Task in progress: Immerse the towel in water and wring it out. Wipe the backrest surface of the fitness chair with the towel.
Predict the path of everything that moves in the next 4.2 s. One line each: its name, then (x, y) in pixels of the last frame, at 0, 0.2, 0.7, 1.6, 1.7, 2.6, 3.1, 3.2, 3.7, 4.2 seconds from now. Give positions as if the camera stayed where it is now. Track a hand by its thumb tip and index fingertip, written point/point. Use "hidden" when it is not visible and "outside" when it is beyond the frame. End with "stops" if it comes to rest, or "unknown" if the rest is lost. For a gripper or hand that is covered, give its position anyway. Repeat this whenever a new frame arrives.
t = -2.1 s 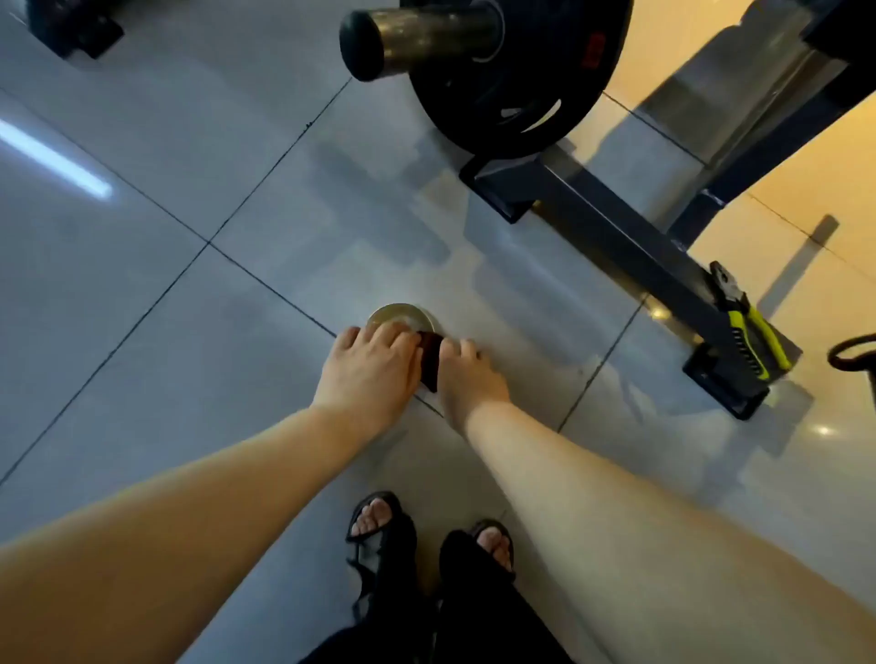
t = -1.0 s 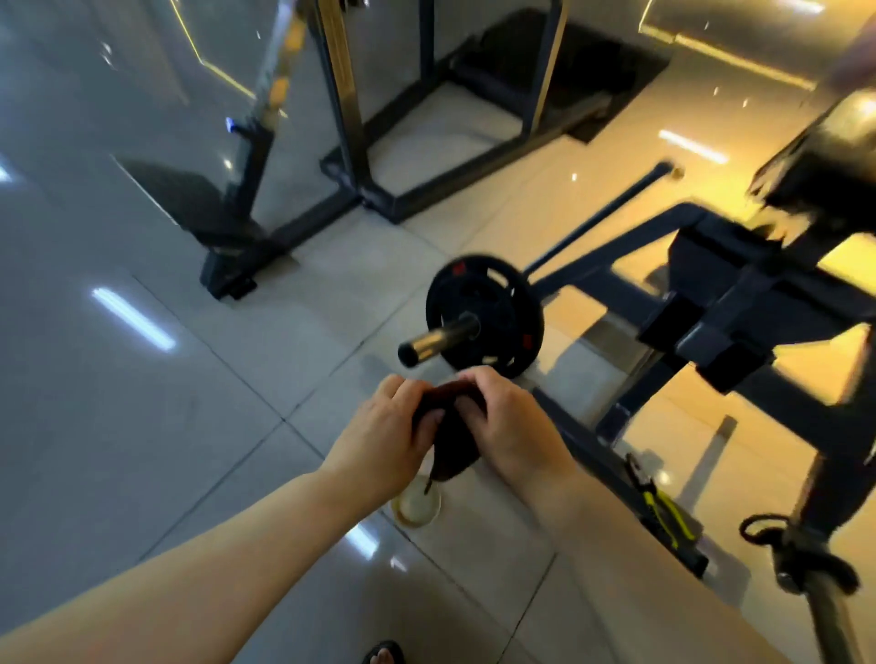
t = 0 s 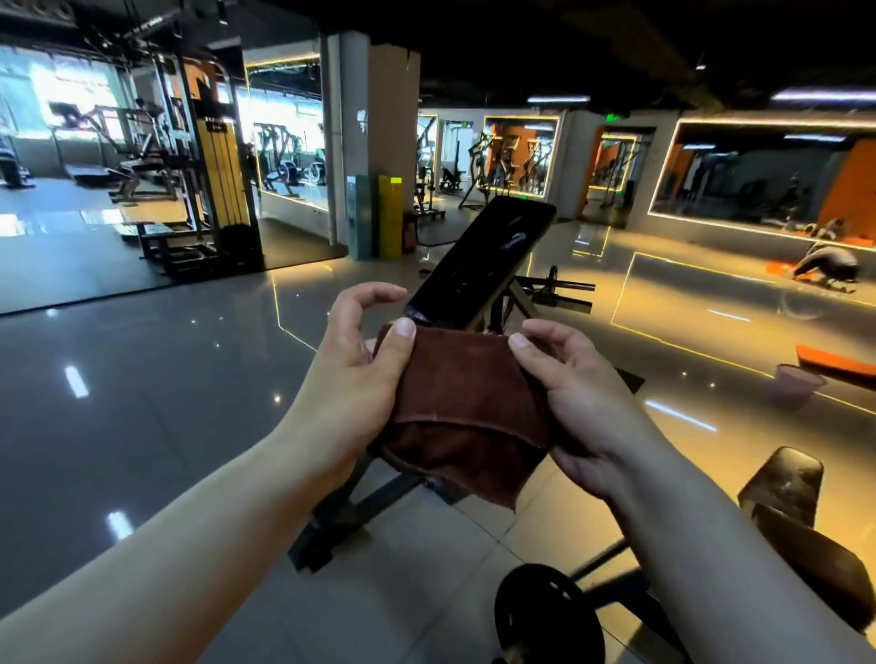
dark red-brown towel: (463, 407) (389, 357) (372, 303) (447, 250) (450, 241) (535, 235) (523, 231) (520, 232) (518, 236) (528, 218)
left hand: (414, 325)/(416, 299) (338, 325)/(349, 285) (349, 300)/(356, 262) (445, 231)/(451, 239) (451, 227)/(454, 231) (523, 221)/(525, 221) (513, 223)/(519, 224) (507, 220)/(512, 222) (513, 233)/(516, 224) (523, 212)/(520, 205)
right hand: (512, 342)/(515, 328) (425, 328)/(435, 299) (401, 301)/(400, 273) (453, 233)/(461, 231) (455, 222)/(463, 225) (549, 218)/(542, 222) (531, 215)/(530, 215) (532, 216)/(533, 217) (522, 234)/(522, 231) (533, 213)/(534, 209)

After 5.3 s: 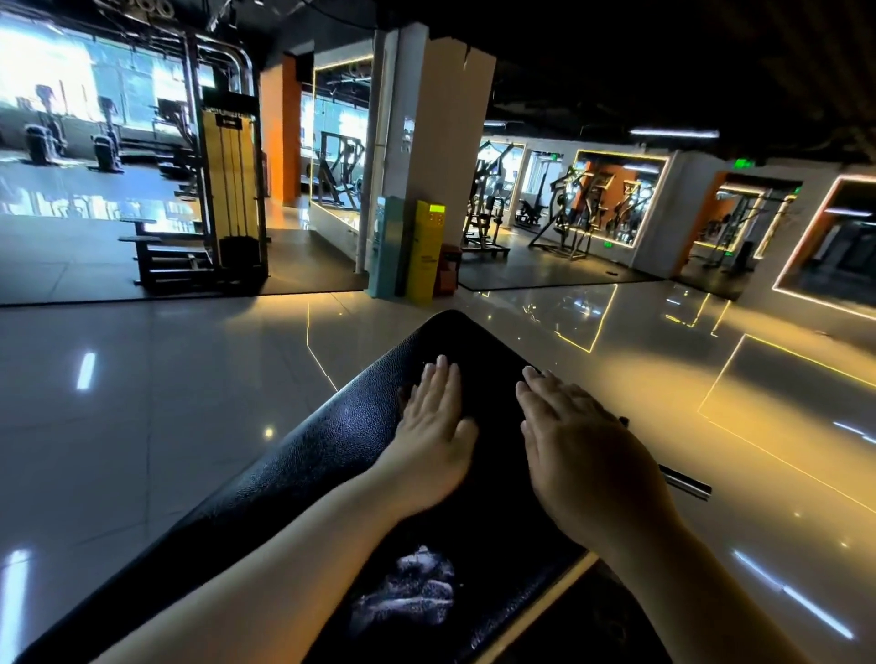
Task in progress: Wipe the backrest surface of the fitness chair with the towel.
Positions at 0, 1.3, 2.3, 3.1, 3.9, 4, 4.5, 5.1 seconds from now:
dark red-brown towel: (427, 408) (440, 375) (447, 328) (431, 329) (441, 383) (485, 400) (545, 491) (447, 439)
left hand: (471, 422)/(458, 358) (486, 379)/(479, 328) (457, 326)/(455, 291) (447, 331)/(442, 295) (473, 391)/(466, 342) (518, 419)/(514, 357) (599, 550)/(604, 459) (489, 460)/(486, 395)
right hand: (534, 435)/(528, 401) (513, 404)/(488, 360) (510, 424)/(503, 392) (524, 411)/(518, 379) (587, 394)/(557, 383) (604, 397)/(567, 386) (592, 417)/(563, 385) (512, 412)/(513, 385)

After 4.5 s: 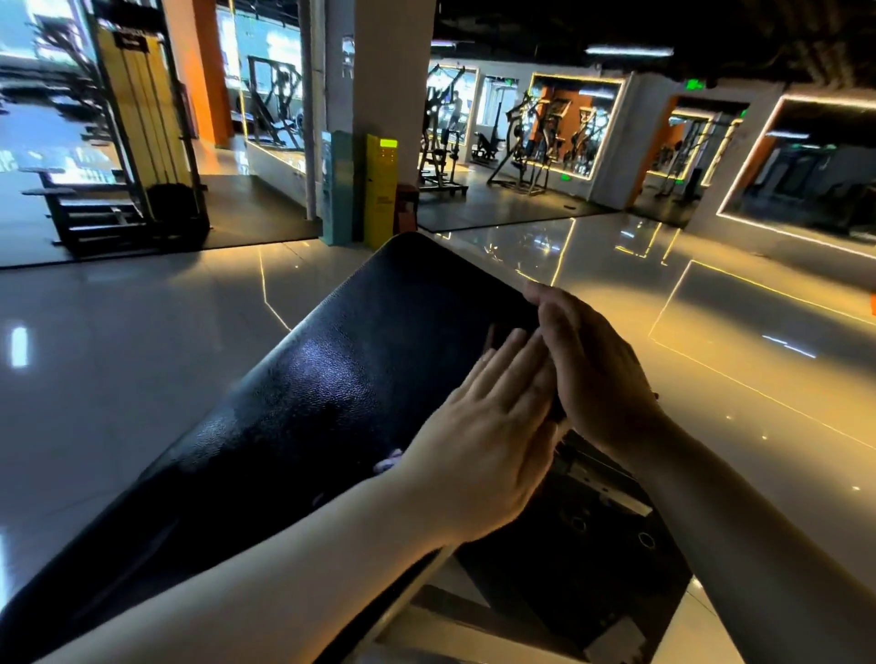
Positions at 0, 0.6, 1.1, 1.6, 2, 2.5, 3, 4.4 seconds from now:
dark red-brown towel: (506, 383) (411, 352) (447, 377) (429, 341) (417, 329) (401, 324) (389, 344) (382, 255)
left hand: (556, 427)/(560, 349) (453, 366)/(447, 307) (482, 399)/(493, 337) (458, 368)/(462, 309) (444, 339)/(447, 289) (437, 332)/(428, 281) (403, 381)/(431, 317) (402, 252)/(396, 218)
right hand: (548, 308)/(521, 288) (471, 312)/(472, 294) (485, 311)/(479, 299) (488, 310)/(488, 293) (489, 329)/(489, 301) (498, 341)/(491, 307) (454, 343)/(471, 306) (421, 340)/(454, 294)

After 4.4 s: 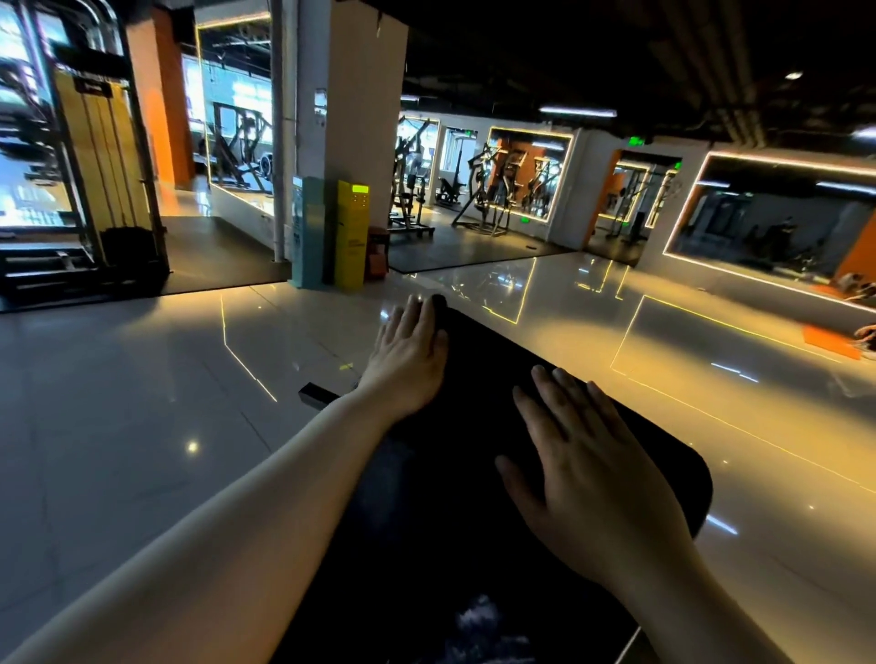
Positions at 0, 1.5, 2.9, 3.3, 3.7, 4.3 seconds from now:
dark red-brown towel: (418, 335) (573, 445) (475, 486) (434, 520) (447, 568) (445, 607)
left hand: (443, 333)/(430, 295) (627, 477)/(615, 393) (508, 528)/(518, 439) (464, 558)/(472, 476) (479, 651)/(498, 539) outside/(483, 573)
right hand: (501, 453)/(518, 388) (648, 465)/(640, 409) (650, 472)/(638, 417) (603, 516)/(585, 451) (604, 521)/(587, 453) (581, 556)/(563, 483)

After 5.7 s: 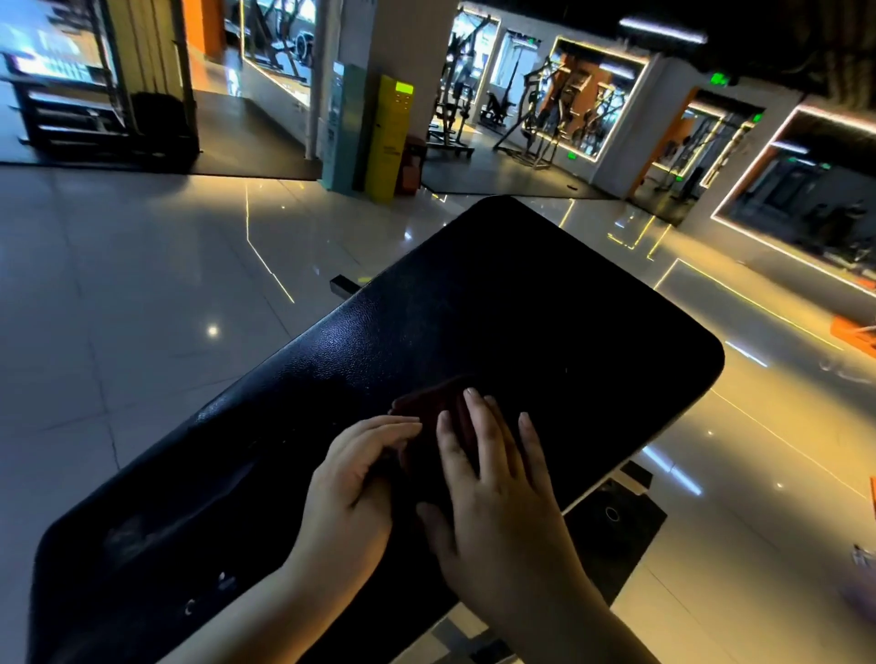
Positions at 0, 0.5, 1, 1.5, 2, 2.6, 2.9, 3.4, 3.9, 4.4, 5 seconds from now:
dark red-brown towel: (441, 433) (448, 405) (466, 418) (448, 456) (556, 401) (468, 433) (439, 459) (546, 431) (487, 457) (523, 430) (551, 427)
left hand: (380, 476)/(419, 427) (385, 436)/(378, 382) (380, 436)/(375, 382) (393, 467)/(380, 406) (406, 470)/(391, 407) (406, 476)/(393, 406) (396, 479)/(389, 415) (420, 469)/(403, 412) (544, 533)/(559, 444) (540, 501)/(556, 431) (566, 492)/(601, 425)
right hand: (424, 496)/(447, 420) (476, 428)/(477, 378) (470, 463)/(475, 439) (460, 510)/(434, 452) (574, 437)/(572, 375) (505, 450)/(473, 395) (467, 514)/(426, 454) (585, 483)/(566, 411) (463, 566)/(466, 448) (631, 430)/(635, 373) (622, 431)/(626, 375)

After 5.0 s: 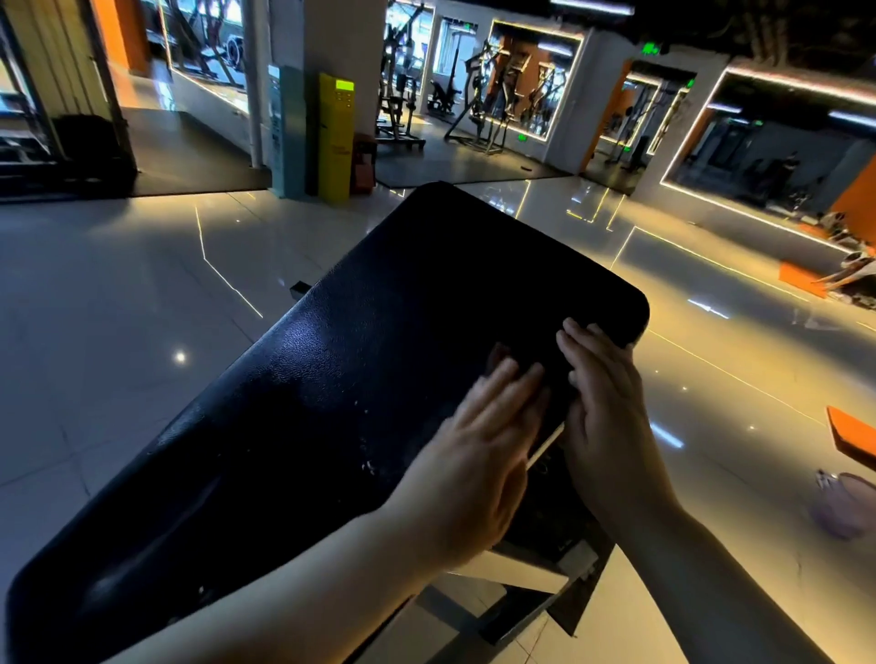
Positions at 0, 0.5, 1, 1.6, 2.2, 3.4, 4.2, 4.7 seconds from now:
dark red-brown towel: (498, 394) (399, 370) (411, 379) (369, 346) (387, 358) (400, 359) (404, 361) (331, 331)
left hand: (518, 452)/(543, 385) (409, 411)/(423, 346) (435, 431)/(453, 365) (403, 360)/(392, 314) (406, 392)/(414, 328) (433, 384)/(433, 324) (427, 394)/(441, 336) (354, 339)/(338, 297)
right hand: (566, 388)/(565, 337) (517, 329)/(521, 291) (507, 341)/(506, 302) (504, 346)/(494, 308) (504, 349)/(495, 309) (501, 351)/(492, 313) (484, 329)/(477, 295) (483, 330)/(477, 294)

